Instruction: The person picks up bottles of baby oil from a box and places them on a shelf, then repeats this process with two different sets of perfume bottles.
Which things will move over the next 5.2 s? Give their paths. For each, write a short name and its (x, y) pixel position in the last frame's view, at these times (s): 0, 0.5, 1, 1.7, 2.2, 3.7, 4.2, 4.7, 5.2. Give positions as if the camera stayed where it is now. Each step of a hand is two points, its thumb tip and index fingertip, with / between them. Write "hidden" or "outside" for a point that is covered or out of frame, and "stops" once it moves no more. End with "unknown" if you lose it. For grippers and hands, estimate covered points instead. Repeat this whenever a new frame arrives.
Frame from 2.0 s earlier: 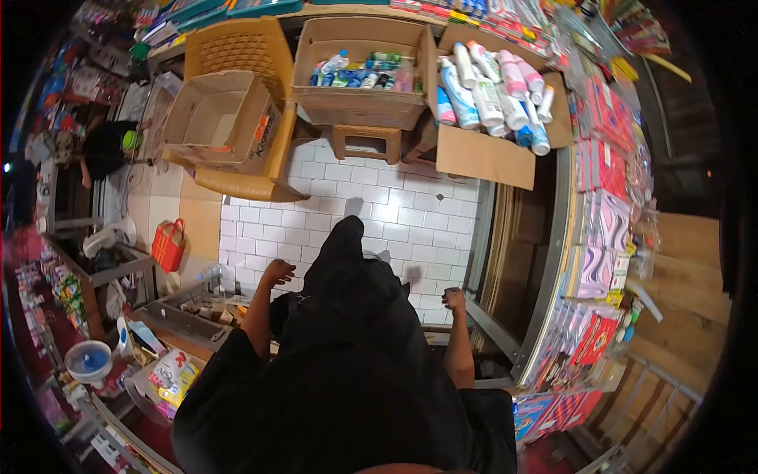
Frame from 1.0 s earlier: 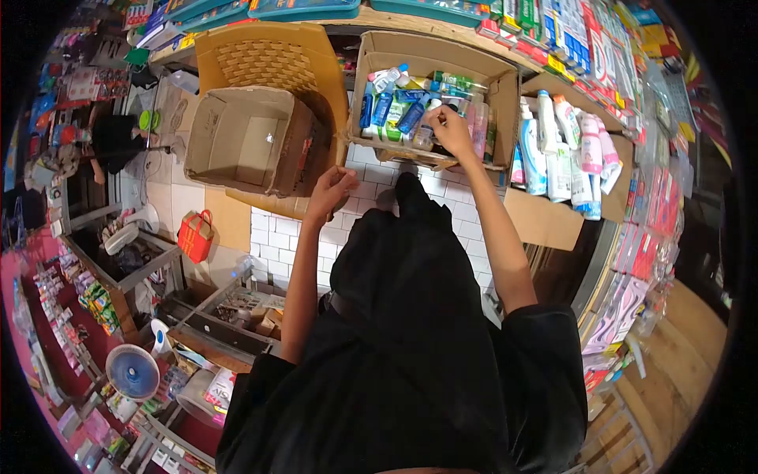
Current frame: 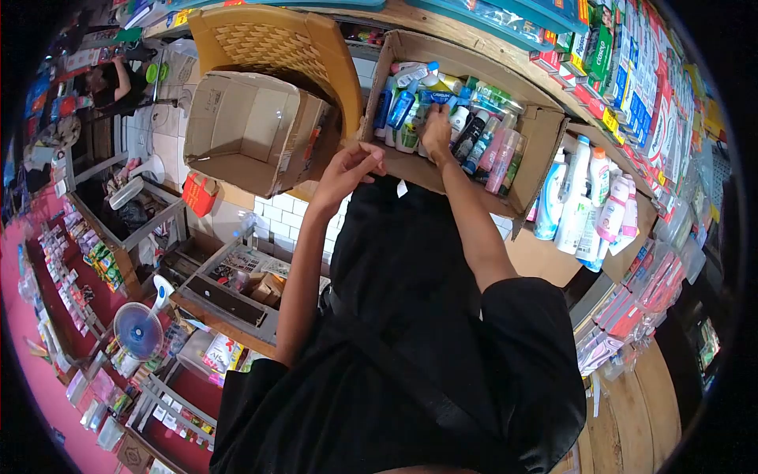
dark blue spray perfume bottle with black label: (424, 137) (418, 142) (397, 139) (391, 149) (403, 151) (422, 275) (405, 355) (360, 405) (320, 461)
blue spray perfume bottle with blue label: (437, 98) (437, 98) (437, 98) (432, 113) (445, 149) (428, 313) (394, 377) (344, 418) (302, 468)
left hand: (379, 153)/(381, 156) (424, 124)/(428, 122) (388, 113)/(410, 115) (372, 123)/(402, 127) (394, 134)/(422, 140) (438, 293)/(445, 299) (410, 386)/(410, 381) (354, 428)/(356, 424) outside
right hand: (427, 120)/(431, 111) (422, 148)/(439, 141) (438, 100)/(433, 101) (431, 99)/(433, 102) (439, 163)/(443, 145) (415, 321)/(430, 310) (385, 384)/(399, 375) (338, 423)/(349, 422) outside/(305, 473)

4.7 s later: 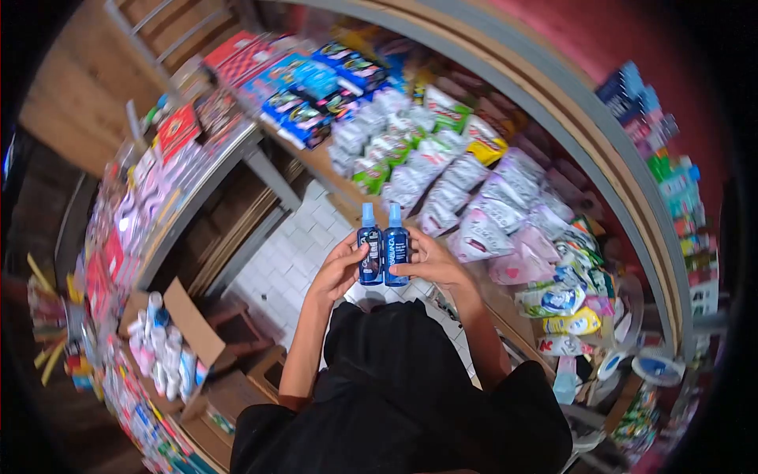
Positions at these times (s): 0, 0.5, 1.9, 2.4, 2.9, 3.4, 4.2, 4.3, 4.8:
dark blue spray perfume bottle with black label: (370, 250) (514, 139) (592, 62) (589, 64) hidden hidden hidden hidden hidden
blue spray perfume bottle with blue label: (396, 250) (550, 163) (601, 65) (598, 71) stops
left hand: (368, 245)/(377, 231) (517, 139)/(522, 114) (590, 58)/(606, 60) (590, 62)/(607, 62) (586, 58)/(605, 58) (591, 48)/(605, 44) (400, 262)/(392, 267) (376, 277)/(363, 277) (329, 313)/(325, 317)
right hand: (393, 270)/(391, 233) (552, 166)/(551, 135) (604, 65)/(616, 50) (603, 70)/(615, 53) (600, 71)/(614, 59) (617, 54)/(625, 42) (431, 272)/(423, 276) (423, 291)/(417, 293) (423, 341)/(428, 349)

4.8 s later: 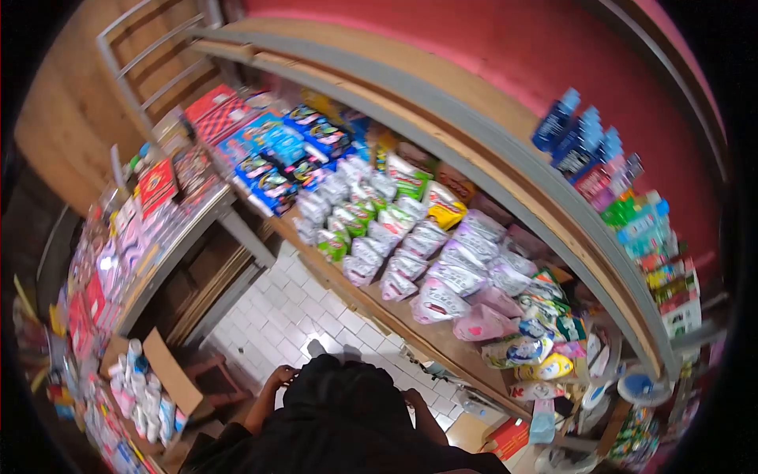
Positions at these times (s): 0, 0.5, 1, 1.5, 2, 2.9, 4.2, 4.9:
left hand: (301, 371)/(297, 374) (278, 412)/(280, 413) (283, 466)/(289, 466) outside/(287, 472) outside outside outside outside
right hand: (395, 395)/(401, 402) (358, 341)/(368, 338) (270, 386)/(273, 382) outside outside outside outside outside

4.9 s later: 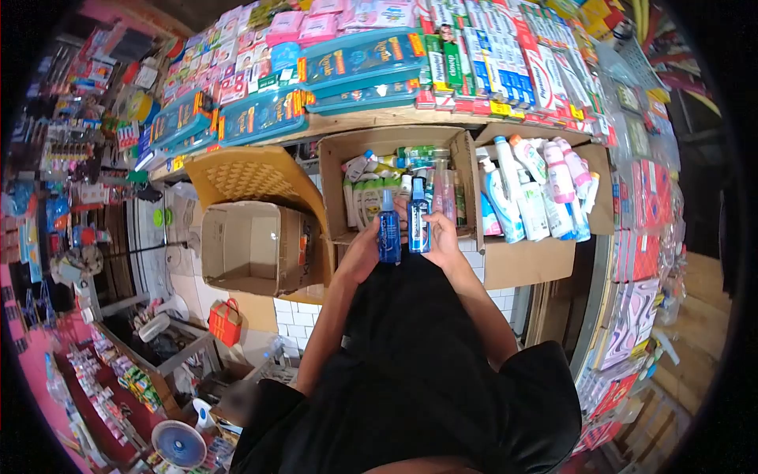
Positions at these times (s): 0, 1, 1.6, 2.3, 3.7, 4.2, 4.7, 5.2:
blue spray perfume bottle with blue label: (388, 232) (433, 348) (435, 431) outside outside stops
dark blue spray perfume bottle with black label: (418, 222) (451, 369) (434, 447) outside outside stops
left hand: (376, 217)/(397, 218) (441, 337)/(450, 348) (448, 432)/(443, 435) outside outside stops
right hand: (427, 216)/(398, 202) (448, 372)/(461, 350) (438, 449)/(449, 433) outside outside stops

